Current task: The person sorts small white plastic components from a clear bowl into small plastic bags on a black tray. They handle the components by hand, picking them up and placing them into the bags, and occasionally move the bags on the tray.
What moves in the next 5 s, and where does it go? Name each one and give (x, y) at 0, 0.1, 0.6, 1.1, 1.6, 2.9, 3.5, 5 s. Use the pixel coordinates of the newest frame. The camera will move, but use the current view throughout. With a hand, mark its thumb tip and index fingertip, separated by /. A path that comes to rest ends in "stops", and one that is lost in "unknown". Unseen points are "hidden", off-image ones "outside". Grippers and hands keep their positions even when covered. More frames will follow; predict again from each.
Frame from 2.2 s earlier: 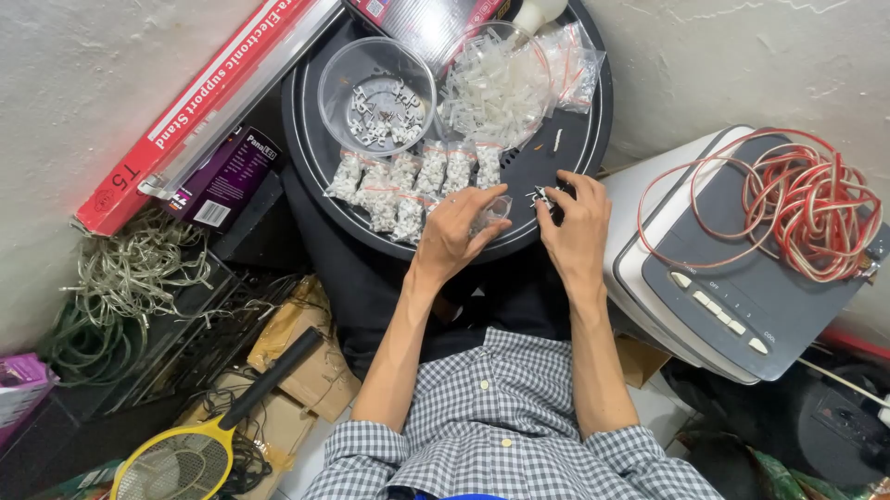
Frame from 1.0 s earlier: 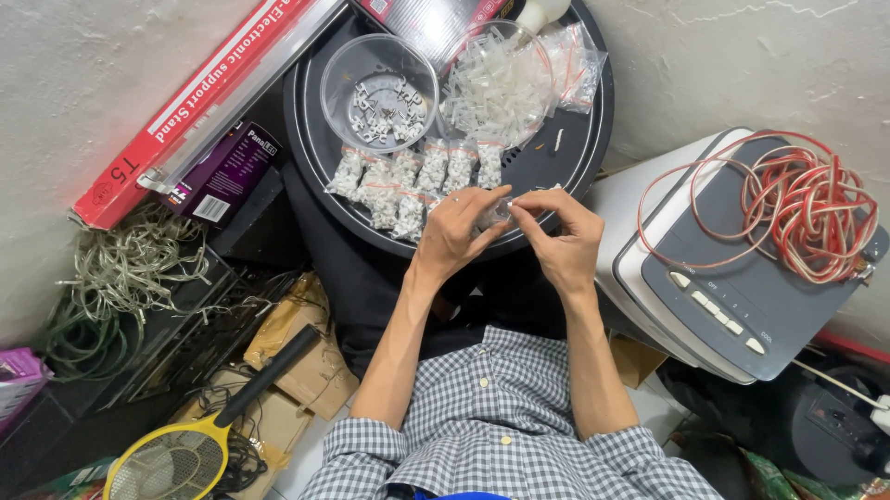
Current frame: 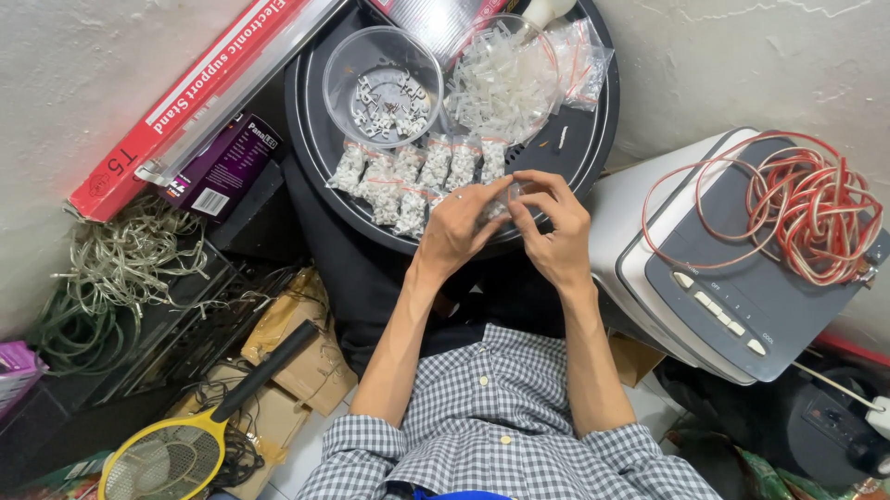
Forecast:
white cable clip: hidden hidden hidden hidden hidden (546, 190) (515, 205) hidden
right hand: (508, 200)/(509, 207) (504, 201)/(504, 207) (514, 202)/(497, 210) (498, 214)/(483, 210) (530, 204)/(534, 192) (546, 192)/(555, 189) (511, 205)/(516, 200) (514, 202)/(509, 186)

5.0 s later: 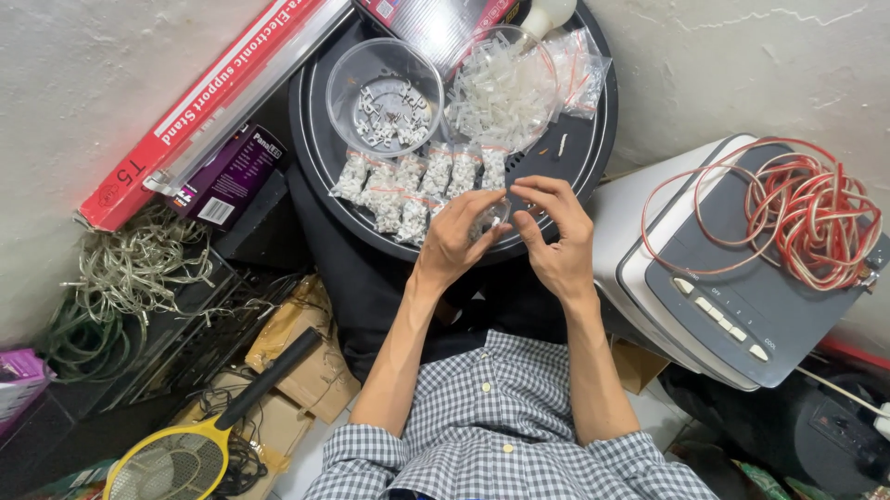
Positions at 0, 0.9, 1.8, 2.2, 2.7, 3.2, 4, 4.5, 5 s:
white cable clip: hidden (527, 206) (499, 211) hidden hidden hidden hidden hidden hidden
left hand: (510, 224)/(505, 191) (509, 220)/(504, 187) (510, 225)/(503, 185) (513, 229)/(503, 184) (507, 224)/(510, 192) (516, 228)/(512, 194) (511, 221)/(508, 186) (510, 225)/(508, 189) (493, 212)/(508, 197)
right hand: (512, 206)/(507, 190) (520, 204)/(524, 182) (500, 205)/(502, 222) (507, 208)/(503, 227) (504, 203)/(507, 223) (494, 221)/(497, 220) (530, 196)/(527, 196) (534, 197)/(533, 188) (544, 191)/(541, 185)

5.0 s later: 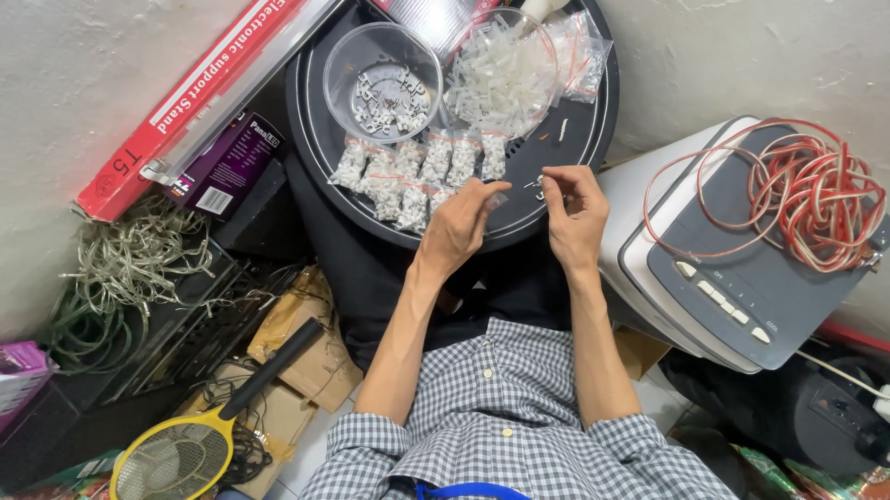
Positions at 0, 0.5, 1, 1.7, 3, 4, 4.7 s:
small clear zip bag: (494, 201) (482, 192) (514, 187) (498, 172) (503, 175) (509, 181) (509, 182)
white cable clip: (540, 179) (533, 158) (536, 151) (530, 164) hidden hidden hidden
left hand: (495, 197)/(509, 182) (499, 199)/(496, 159) (524, 199)/(525, 165) (511, 178)/(505, 131) (518, 182)/(510, 136) (521, 189)/(515, 143) (520, 190)/(515, 143)
right hand: (546, 176)/(543, 170) (538, 156)/(541, 149) (540, 149)/(548, 140) (537, 160)/(550, 154) (535, 173)/(539, 176) (555, 177)/(544, 171) (546, 165)/(549, 171)

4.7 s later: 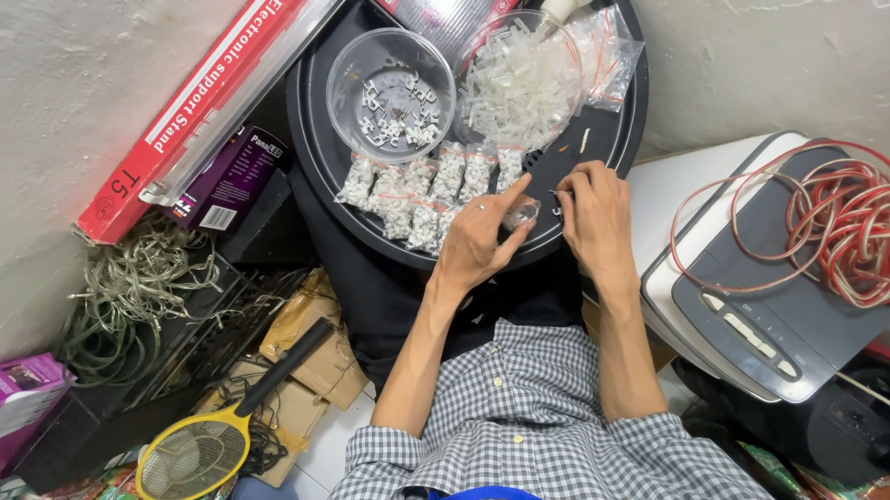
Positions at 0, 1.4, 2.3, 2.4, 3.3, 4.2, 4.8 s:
small clear zip bag: (520, 212) (514, 214) (495, 217) (496, 216) (501, 211) stops
white cable clip: hidden (572, 181) (519, 199) (519, 201) hidden hidden hidden
left hand: (532, 220)/(527, 175) (529, 220)/(524, 178) (521, 215)/(501, 173) (521, 216)/(500, 175) (523, 212)/(507, 175) stops
right hand: (559, 189)/(562, 195) (576, 182)/(576, 184) (518, 202)/(532, 190) (516, 204)/(529, 192) (568, 197)/(563, 195) (547, 208)/(557, 191) (553, 191)/(548, 183)

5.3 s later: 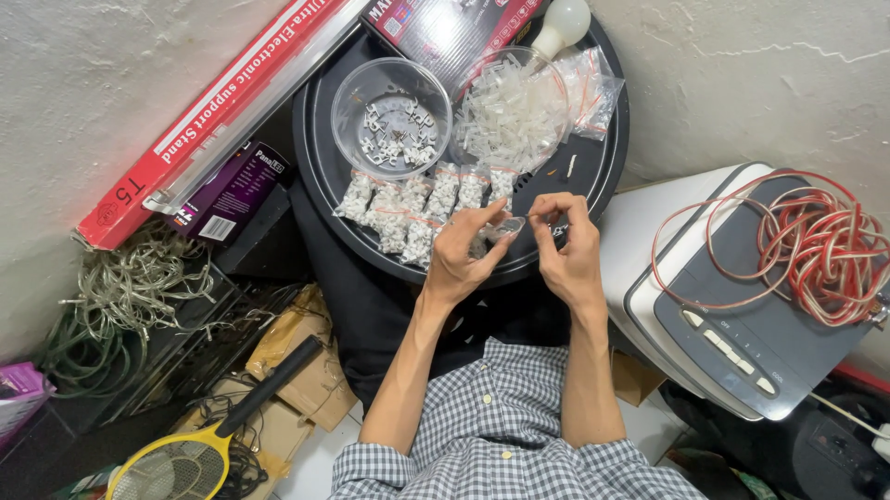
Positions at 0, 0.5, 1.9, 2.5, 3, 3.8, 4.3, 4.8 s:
right hand: (532, 217)/(536, 216) (516, 224)/(522, 226) (524, 207)/(535, 214) (525, 215)/(528, 224) (512, 225)/(516, 228) (514, 235)/(498, 234) (565, 205)/(559, 192) (560, 203)/(552, 202)

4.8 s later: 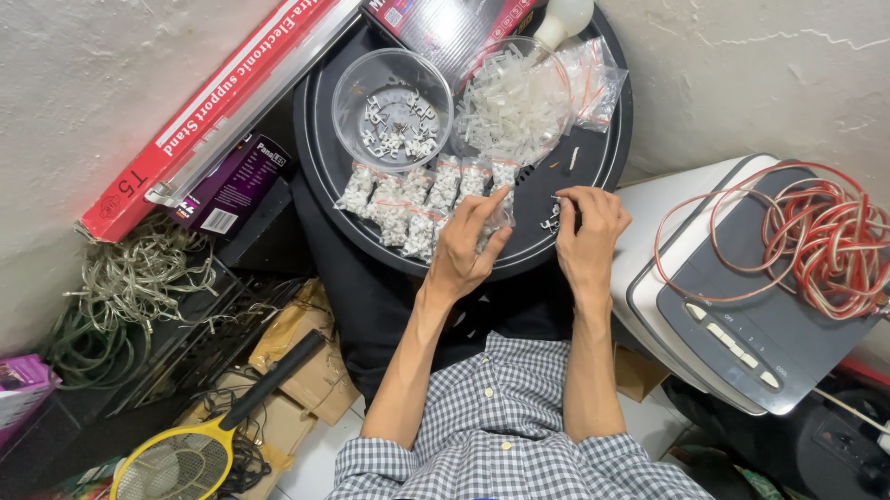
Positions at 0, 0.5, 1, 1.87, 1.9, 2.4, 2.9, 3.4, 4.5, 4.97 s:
white cable clip: hidden hidden hidden (556, 208) (556, 208) (529, 217) (519, 222) hidden hidden hidden
left hand: (512, 228)/(509, 188) (525, 240)/(518, 193) (519, 233)/(513, 192) (518, 230)/(511, 190) (518, 231)/(511, 191) (525, 238)/(522, 200) (523, 238)/(520, 203) (522, 237)/(520, 202) (517, 233)/(520, 205) (518, 235)/(515, 195)
right hand: (563, 196)/(554, 196) (515, 221)/(525, 206) (524, 215)/(509, 195) (553, 209)/(557, 206) (552, 209)/(556, 206) (526, 221)/(530, 211) (524, 224)/(525, 218) (545, 223)/(535, 215) (525, 226)/(515, 222) (529, 218)/(532, 206)

